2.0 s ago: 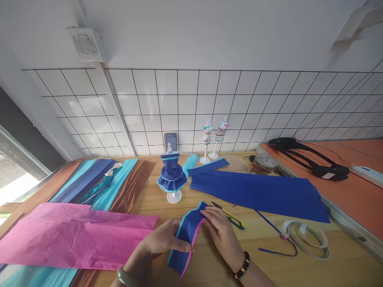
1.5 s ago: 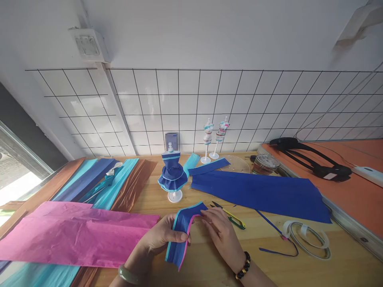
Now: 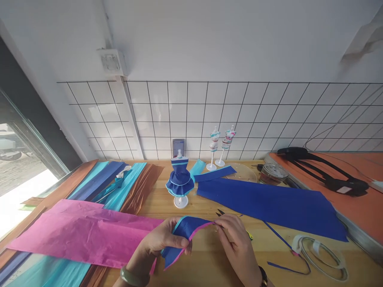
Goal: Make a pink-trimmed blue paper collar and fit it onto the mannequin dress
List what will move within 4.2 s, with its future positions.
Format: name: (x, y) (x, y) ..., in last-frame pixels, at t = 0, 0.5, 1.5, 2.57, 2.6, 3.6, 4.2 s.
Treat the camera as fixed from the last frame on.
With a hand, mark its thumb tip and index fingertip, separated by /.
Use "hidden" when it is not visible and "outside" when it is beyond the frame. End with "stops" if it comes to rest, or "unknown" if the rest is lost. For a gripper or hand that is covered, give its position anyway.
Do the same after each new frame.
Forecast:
blue paper collar strip with pink trim: (186, 230) (169, 173) (172, 158) (174, 157) (174, 157) (179, 157) (181, 157)
left hand: (189, 244)/(191, 245) (161, 185)/(164, 158) (170, 168)/(168, 161) (170, 163)/(174, 158) (170, 163)/(174, 159) (174, 164)/(178, 160) (174, 169)/(180, 161)
right hand: (219, 228)/(214, 226) (209, 168)/(198, 165) (194, 160)/(187, 157) (188, 165)/(182, 158) (188, 164)/(182, 158) (188, 166)/(182, 162) (192, 172)/(185, 165)

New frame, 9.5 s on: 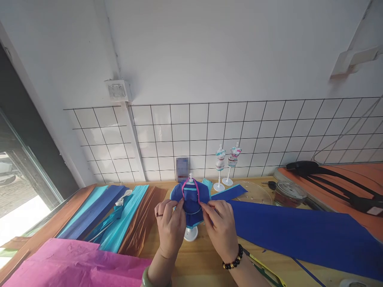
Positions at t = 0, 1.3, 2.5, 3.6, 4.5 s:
blue paper collar strip with pink trim: (190, 188) (190, 189) (189, 186) (189, 178) (194, 180)
left hand: (179, 207)/(186, 200) (179, 209)/(184, 206) (177, 205)/(173, 197) (185, 179)/(189, 178) (186, 179)/(190, 180)
right hand: (207, 209)/(199, 204) (207, 210)/(201, 207) (209, 210)/(202, 206) (199, 181)/(192, 178) (199, 184)/(195, 183)

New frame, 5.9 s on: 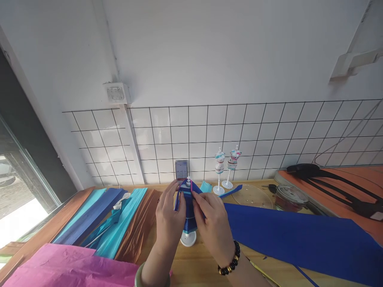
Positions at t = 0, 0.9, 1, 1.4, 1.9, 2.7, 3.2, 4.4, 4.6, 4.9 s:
blue paper collar strip with pink trim: (191, 186) (189, 187) (189, 186) (187, 187) (188, 196) (189, 195) (191, 189) (222, 202) (245, 226) (254, 282)
left hand: (180, 194)/(179, 184) (184, 201)/(189, 195) (184, 202)/(189, 194) (182, 204)/(189, 193) (183, 207)/(191, 196) (183, 206)/(188, 199) (183, 206)/(181, 193) (173, 203)/(174, 192) (207, 224)/(211, 210) outside/(268, 254)
right hand: (197, 203)/(190, 193) (196, 204)/(188, 194) (196, 204)/(187, 194) (197, 204)/(187, 193) (202, 196)/(188, 190) (196, 200)/(189, 192) (199, 205)/(195, 186) (232, 199)/(234, 209) (261, 237)/(254, 239) (290, 285)/(277, 285)

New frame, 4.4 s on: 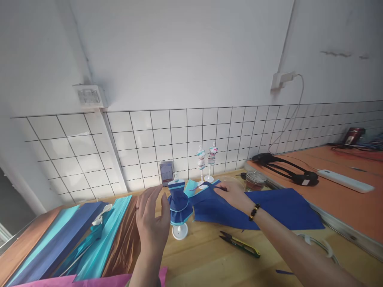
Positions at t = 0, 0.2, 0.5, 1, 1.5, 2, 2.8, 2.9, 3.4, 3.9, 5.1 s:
blue paper collar strip with pink trim: (206, 191) (225, 205) (235, 243) (252, 284) outside outside outside outside (216, 266) (212, 266) (211, 278)
left hand: (164, 197)/(165, 187) (196, 208)/(199, 194) (245, 245)/(242, 219) (258, 270)/outside outside outside (208, 281)/outside (207, 280)/outside (190, 254)/(186, 259) (182, 242)/(179, 247) (195, 250)/(197, 244)
right hand: (214, 187)/(216, 195) (237, 209)/(233, 213) (257, 235)/(250, 239) (275, 243)/(270, 248) outside (234, 274)/(236, 283) (236, 271)/(241, 278) (236, 271)/(242, 276) (235, 257)/(240, 260) (235, 267)/(234, 266) outside

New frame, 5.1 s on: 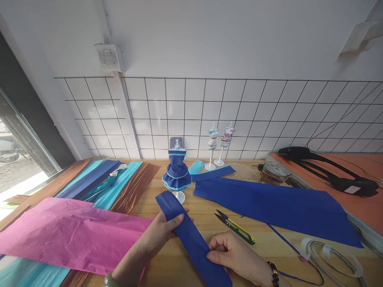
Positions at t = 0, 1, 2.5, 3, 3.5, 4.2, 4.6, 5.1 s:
blue paper collar strip with pink trim: (193, 240) (190, 235) (183, 231) (183, 232) (188, 238) (190, 230) (222, 215) (206, 238)
left hand: (183, 213)/(187, 211) (188, 225)/(189, 224) (192, 259)/(203, 250) (189, 237)/(194, 235) (180, 209)/(188, 218) (200, 246)/(207, 264) (204, 269)/(211, 268) (191, 218)/(211, 233)
right hand: (205, 255)/(211, 262) (207, 250)/(207, 250) unknown

